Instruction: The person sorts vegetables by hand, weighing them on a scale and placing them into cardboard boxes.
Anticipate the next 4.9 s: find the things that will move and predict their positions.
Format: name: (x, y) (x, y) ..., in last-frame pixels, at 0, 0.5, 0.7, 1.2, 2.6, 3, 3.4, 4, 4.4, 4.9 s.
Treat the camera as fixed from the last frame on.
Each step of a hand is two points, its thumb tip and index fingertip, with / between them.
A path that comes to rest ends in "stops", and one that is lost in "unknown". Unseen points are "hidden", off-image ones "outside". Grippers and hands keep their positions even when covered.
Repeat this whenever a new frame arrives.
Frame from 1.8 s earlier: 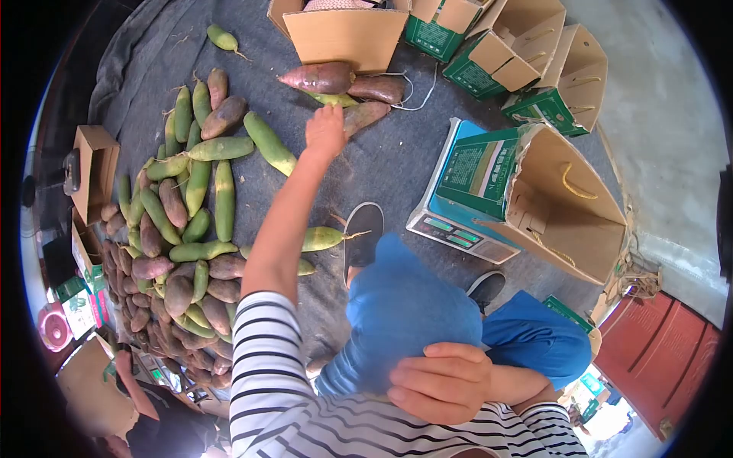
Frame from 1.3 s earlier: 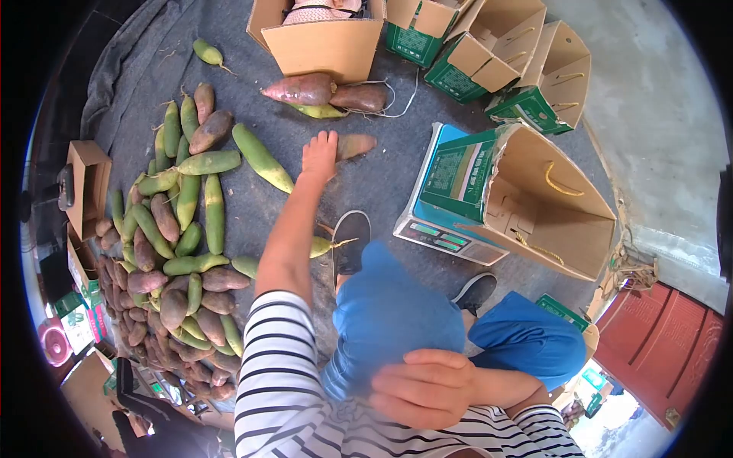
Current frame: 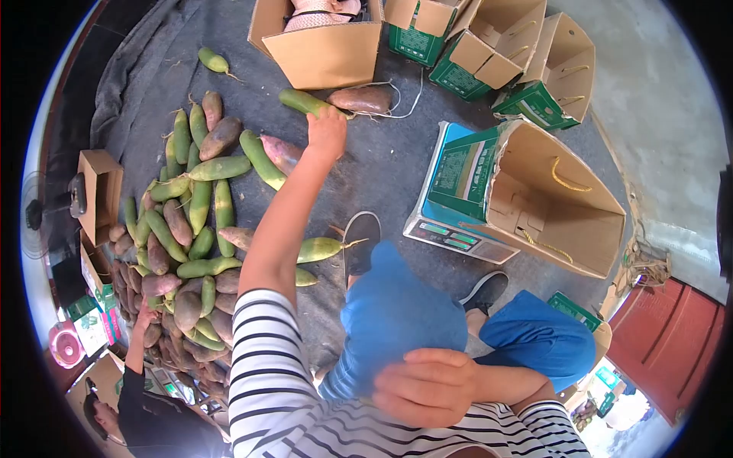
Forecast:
brown tapered sweet potato: (240, 238) (240, 238) (240, 238) (240, 238) (240, 238) (240, 238) (243, 237) (377, 137) (506, 189) (506, 189)
green radish with thin root: (308, 104) (294, 116) stops
dark purple sweet potato: (361, 100) (361, 100) (369, 99) (347, 125) hidden hidden hidden (513, 220) stops
green carton with yellow handles: (527, 195) (527, 195) (527, 195) (527, 195) (543, 204) (530, 197) (524, 190) (544, 198) (539, 200) (545, 196)
left hand: (337, 139)/(336, 121) (329, 158)/(324, 155) (355, 116)/(358, 100) (380, 148)/(380, 121) (566, 250)/(573, 199) (284, 236)/(261, 230) (260, 227)/(248, 244) (470, 241)/(429, 156) (453, 189)/(441, 142) (316, 253)/(317, 231)
right hand: (391, 399)/(380, 394) (402, 401)/(384, 396) (402, 400)/(386, 391) (408, 407)/(389, 398) (553, 270)/(555, 261) (552, 267)/(552, 257) stops

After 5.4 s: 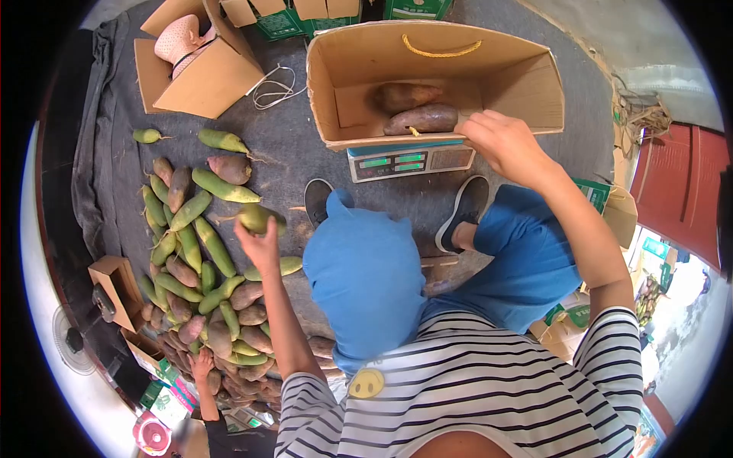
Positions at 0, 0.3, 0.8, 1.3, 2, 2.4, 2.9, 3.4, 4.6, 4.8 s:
plump green radish with long root: (261, 221) (163, 169) (397, 111) stops
slender green radish: (281, 267) (281, 267) (281, 267) (275, 268) (211, 202) (450, 61) (440, 91) stops
left hand: (270, 218)/(242, 213) (210, 169)/(142, 170) (247, 186)/(227, 171) (277, 266)/(274, 254) (222, 212)/(194, 203) (443, 110)/(412, 32) (290, 264)/(278, 262) (284, 220)/(275, 216) outside outside
right hand: (478, 144)/(467, 134) (479, 136)/(471, 127) (470, 137)/(464, 126) (465, 134)/(458, 122) (474, 133)/(464, 123) (475, 136)/(462, 122) (465, 135)/(455, 123) (463, 134)/(453, 122) (480, 138)/(479, 127) (480, 138)/(479, 127)

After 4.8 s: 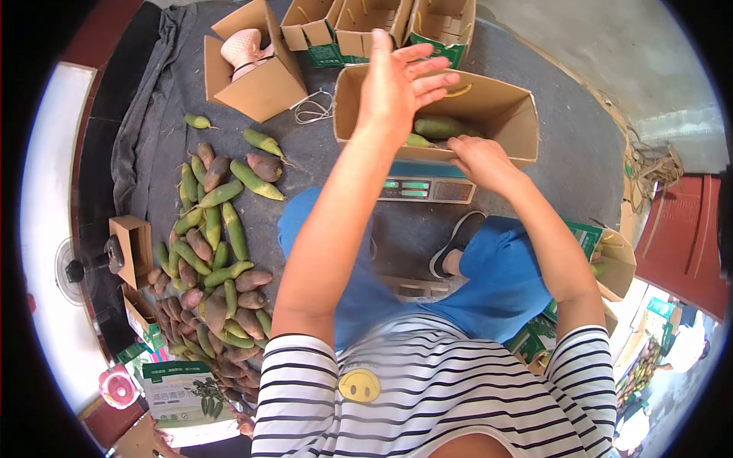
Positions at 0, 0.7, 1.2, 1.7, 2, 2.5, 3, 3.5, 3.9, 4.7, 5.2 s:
plain brown cardboard box: (253, 65) (253, 65) (244, 61) (263, 80) (265, 81) (266, 104) (267, 103) (267, 111) stops
pink sun hat: (245, 53) (245, 53) (245, 53) (245, 53) (245, 53) (254, 70) (262, 38) (263, 81) (282, 45) (274, 54) (275, 52)
navy bag with strap: hidden hidden (283, 61) (283, 61) (283, 61) (283, 61) (283, 61) (283, 61) (283, 61) (269, 107) (259, 106)
green carton with yellow handles: (438, 114) (440, 120) (450, 129) (448, 127) (441, 133) stops
left hand: (375, 28)/(431, 50) (289, 90)/(279, 77) (258, 77)/(259, 78) (276, 132)/(275, 131) (282, 135)/(282, 132) (282, 162)/(279, 155) (280, 166)/(277, 156) (279, 163)/(276, 151) (279, 162)/(277, 151) (290, 90)/(282, 85) (263, 88)/(258, 83)
right hand: (456, 161)/(456, 152) (453, 160)/(455, 149) (448, 157)/(446, 145) (447, 161)/(446, 147) (321, 61)/(317, 47) (256, 44)/(259, 35) outside (262, 63)/(265, 58) (294, 2)/(297, 1) (274, 25)/(280, 25) (278, 11)/(280, 18)

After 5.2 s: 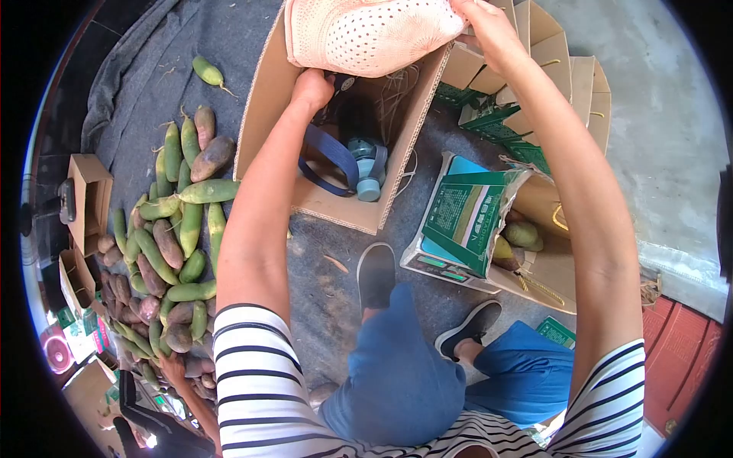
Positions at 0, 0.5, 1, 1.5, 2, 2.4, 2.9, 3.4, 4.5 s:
plain brown cardboard box: (340, 124) (340, 124) (340, 124) (340, 124) (340, 124) (360, 74) (368, 25) (341, 147) (341, 147)
pink sun hat: (372, 34) (372, 38) (372, 43) (383, 44) (331, 95) (354, 81) (378, 21) stops
navy bag with strap: (326, 109) (332, 124) (325, 163) (325, 163) (325, 163) hidden hidden hidden hidden
teal water bottle: (365, 172) (365, 172) (375, 135) (396, 96) (386, 52) stops
green carton with yellow handles: (512, 231) (512, 231) (512, 231) (512, 231) (512, 231) (512, 231) (512, 231) (515, 225) (515, 215)
left hand: (331, 76)/(323, 63) (351, 137)/(364, 118) (373, 126)/(366, 107) (393, 87)/(367, 78) (338, 182)/(320, 165) (373, 146)/(374, 154) (372, 50)/(366, 59) (372, 284)/(363, 269) (357, 356)/(345, 335)
right hand: outside/(438, 1) outside/(439, 1) outside/(435, 3) outside/(442, 6) (399, 97)/(389, 88) (392, 73)/(370, 53) (617, 211)/(614, 184) (550, 314)/(555, 304) (547, 314)/(553, 305)

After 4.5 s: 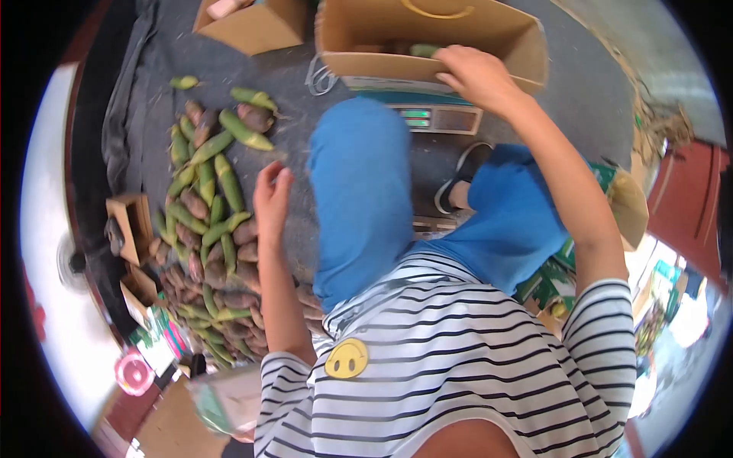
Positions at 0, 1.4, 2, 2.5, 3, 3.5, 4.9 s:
plump brown sweet potato: (215, 274) (215, 274) (222, 271) (257, 231) (391, 37) (390, 45) (390, 45)
reddish-brown sweet potato: hidden (310, 295) (310, 295) (310, 295) hidden hidden (331, 271)
green carton with yellow handles: (429, 44) (435, 45) (437, 43) (440, 41) (451, 42) (441, 43) (437, 46)
left hand: (285, 171)/(280, 164) (214, 249)/(200, 255) (204, 268)/(216, 272) (239, 243)/(246, 234) (335, 23)/(339, 6) (293, 145)/(279, 130) (342, 278)/(320, 267)
right hand: (443, 72)/(444, 62) (415, 53)/(413, 49) (427, 65)/(424, 44) (438, 77)/(430, 57) (453, 76)/(440, 62) (452, 71)/(447, 65) (443, 72)/(436, 59)

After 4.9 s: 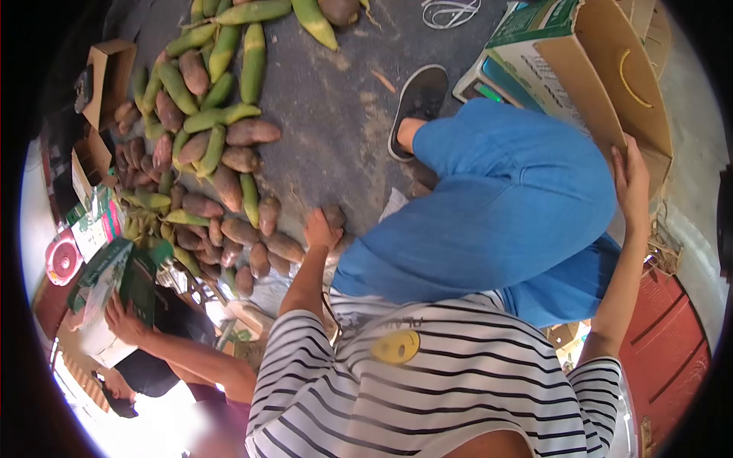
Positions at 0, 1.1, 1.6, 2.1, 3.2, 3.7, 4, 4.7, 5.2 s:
reddish-brown sweet potato: (331, 219) hidden (609, 135) stops
green carton with yellow handles: (586, 86) (582, 66) (615, 107) (652, 171) (646, 167) (632, 148) (646, 152) (644, 142) (649, 154)

